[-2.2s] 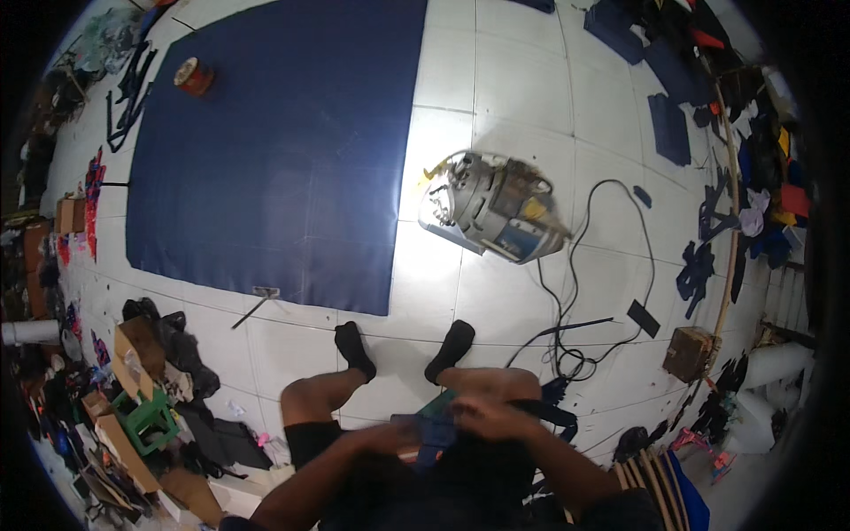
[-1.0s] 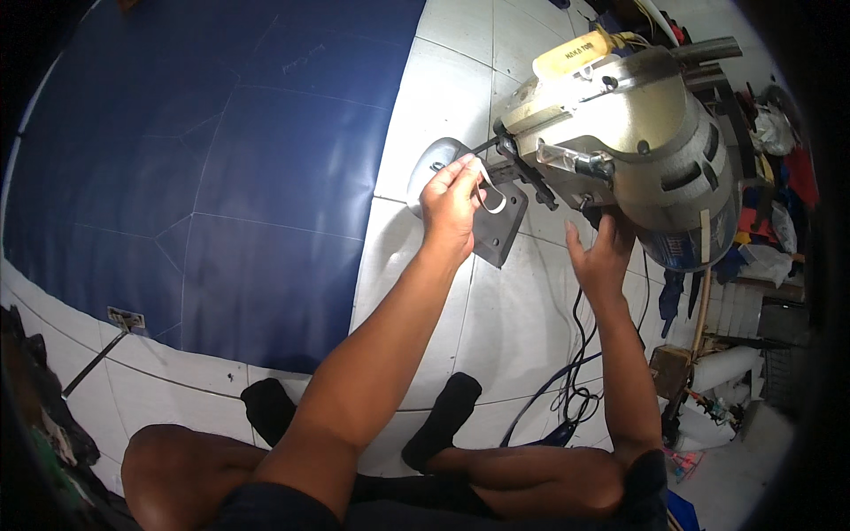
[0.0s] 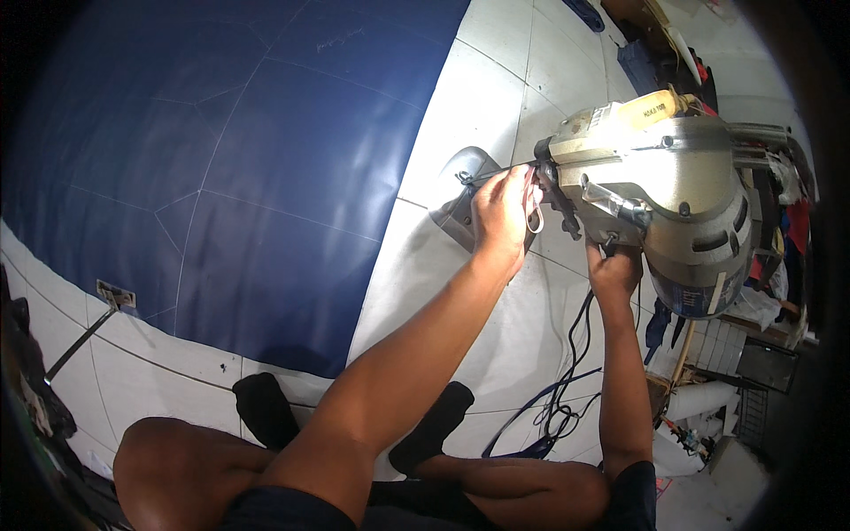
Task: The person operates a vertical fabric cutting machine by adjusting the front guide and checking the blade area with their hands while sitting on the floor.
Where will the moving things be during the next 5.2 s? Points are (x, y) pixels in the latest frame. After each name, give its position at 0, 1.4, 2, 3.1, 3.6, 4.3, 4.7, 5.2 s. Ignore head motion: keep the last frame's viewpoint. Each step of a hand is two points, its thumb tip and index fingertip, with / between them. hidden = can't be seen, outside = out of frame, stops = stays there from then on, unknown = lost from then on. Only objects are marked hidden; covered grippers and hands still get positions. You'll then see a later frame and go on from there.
silver and blue fabric cutting machine: (637, 192) (635, 195) (635, 195) (635, 195) (635, 195) (642, 200) (651, 205) (631, 199)
small reddish sharpening belt loop: (535, 206) (545, 196) (539, 205) (541, 203) (537, 203) (554, 203) (542, 196) (541, 178)
left hand: (521, 165)/(528, 170) (529, 184)/(533, 170) (534, 192)/(533, 172) (536, 186)/(540, 176) (547, 221)/(538, 223) (561, 226)/(551, 229) (543, 217)/(537, 208) (532, 200)/(529, 194)
right hand: (592, 237)/(615, 218) (549, 237)/(558, 223) (537, 240)/(548, 249) (538, 231)/(554, 238) (531, 272)/(534, 245) (605, 253)/(623, 243) (596, 261)/(626, 252) (576, 264)/(605, 266)

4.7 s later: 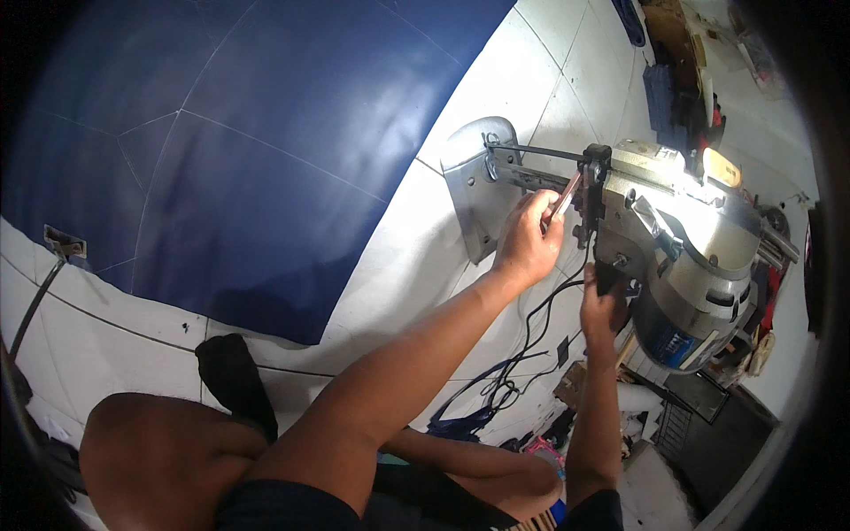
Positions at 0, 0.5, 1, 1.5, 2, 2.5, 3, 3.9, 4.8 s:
small reddish sharpening belt loop: (564, 198) (570, 181) (569, 184) (571, 182) (569, 176) (565, 176) (564, 189) (570, 197) (571, 191)
left hand: (559, 218)/(555, 208) (555, 199)/(552, 192) (566, 204)/(569, 198) (569, 206)/(580, 189) (575, 212)/(585, 197) (565, 192)/(564, 196) (556, 217)/(560, 211) (562, 228)/(570, 224) (563, 224)/(572, 218)
right hand: (589, 270)/(615, 268) (578, 273)/(598, 279) (575, 272)/(595, 279) (576, 271)/(591, 279) (577, 272)/(592, 281) (569, 271)/(595, 274) (567, 247)/(600, 253) (574, 240)/(589, 257) (575, 240)/(597, 253)

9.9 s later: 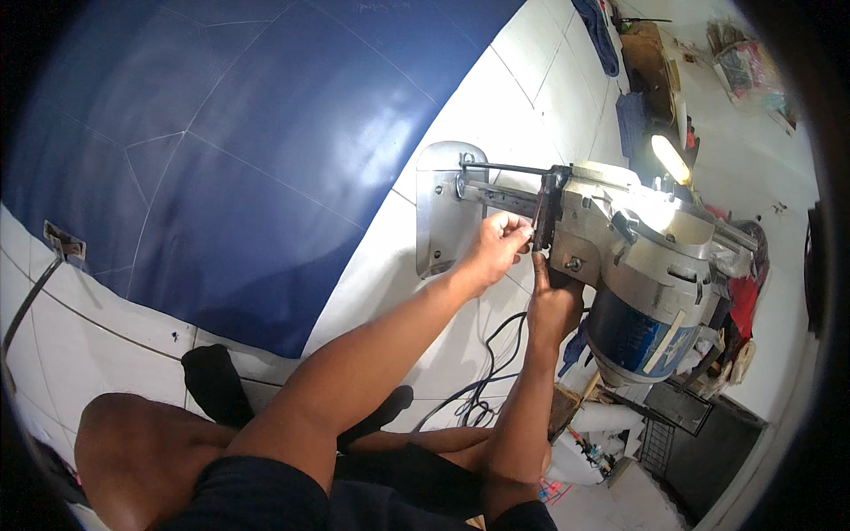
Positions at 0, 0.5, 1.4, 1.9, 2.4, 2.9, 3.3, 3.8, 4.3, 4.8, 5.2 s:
silver and blue fabric cutting machine: (614, 250) (616, 245) (615, 245) (612, 244) (612, 226) (610, 228) (612, 228) (600, 232) (601, 230) (597, 229) (592, 226)
small reddish sharpening belt loop: (538, 212) (541, 204) (542, 212) (542, 232) (544, 223) (540, 234) stops
left hand: (530, 228)/(531, 229) (535, 221)/(531, 224) (536, 236)/(532, 238) (541, 270)/(541, 255) (531, 276)/(531, 252) (533, 271)/(527, 240) (551, 328)/(539, 320) outside outside outside (563, 455)/(564, 443)
right hand: (539, 252)/(567, 263) (533, 269)/(560, 265) (550, 274)/(569, 263) (550, 275)/(562, 265) (543, 265)/(565, 255) (539, 261)/(571, 258) (533, 264)/(557, 270) (521, 265)/(575, 246) (523, 267)/(573, 245) (521, 263)/(573, 245) (523, 266)/(568, 252)

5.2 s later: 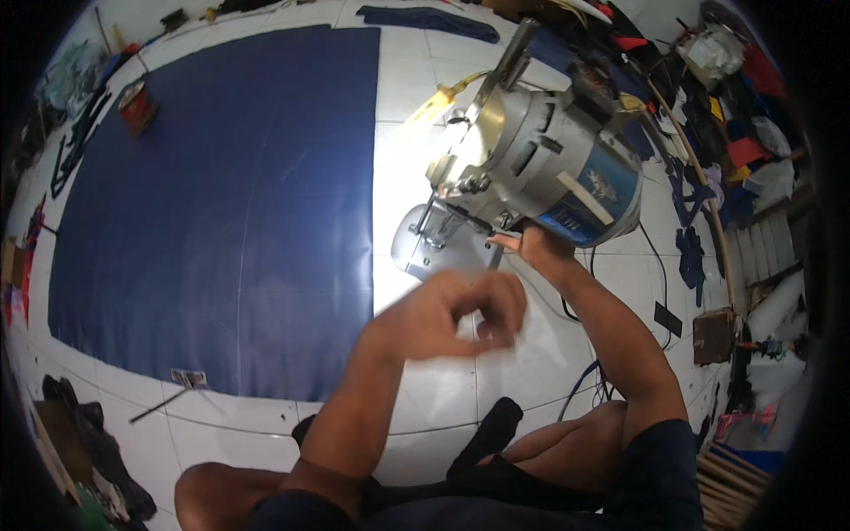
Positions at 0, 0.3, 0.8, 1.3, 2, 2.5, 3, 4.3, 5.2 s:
silver and blue fabric cutting machine: (522, 167) (534, 162) (542, 165) (561, 170) stops
left hand: (508, 353)/(501, 340) (454, 265)/(450, 263) (464, 252)/(466, 246) (475, 231)/(480, 229) (480, 224)/(483, 221) (481, 226)/(487, 226) (481, 222)/(489, 223) (481, 226)/(486, 229) (484, 227)/(490, 231)
right hand: (499, 243)/(528, 202) (502, 239)/(532, 202) (511, 237)/(537, 209) (522, 238)/(544, 216) (521, 234)/(541, 209) stops

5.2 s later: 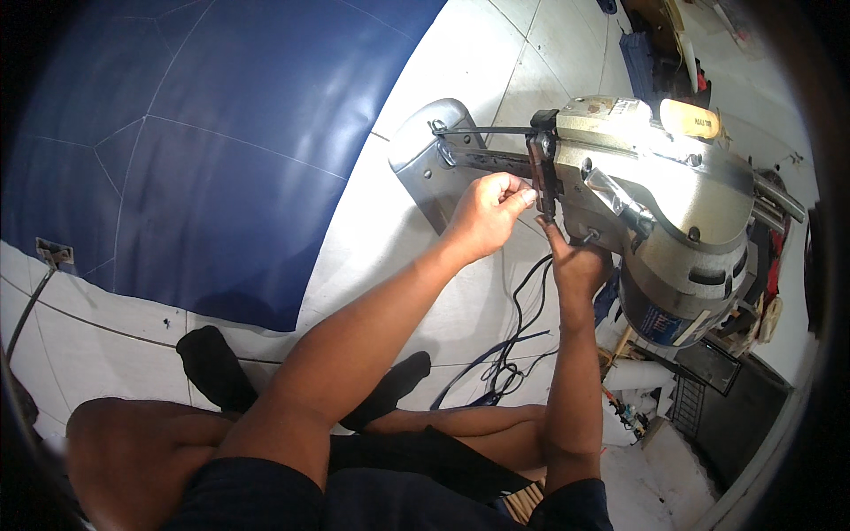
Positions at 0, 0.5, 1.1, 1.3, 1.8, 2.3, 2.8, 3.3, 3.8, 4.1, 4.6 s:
left hand: (530, 195)/(529, 200) (530, 193)/(535, 201) (532, 193)/(537, 202) (532, 194)/(536, 205) (529, 193)/(533, 201) (529, 191)/(532, 200) (528, 202)/(530, 203) (532, 199)/(532, 200) (527, 208)/(524, 208) (522, 216)/(519, 215) (532, 215)/(530, 214)

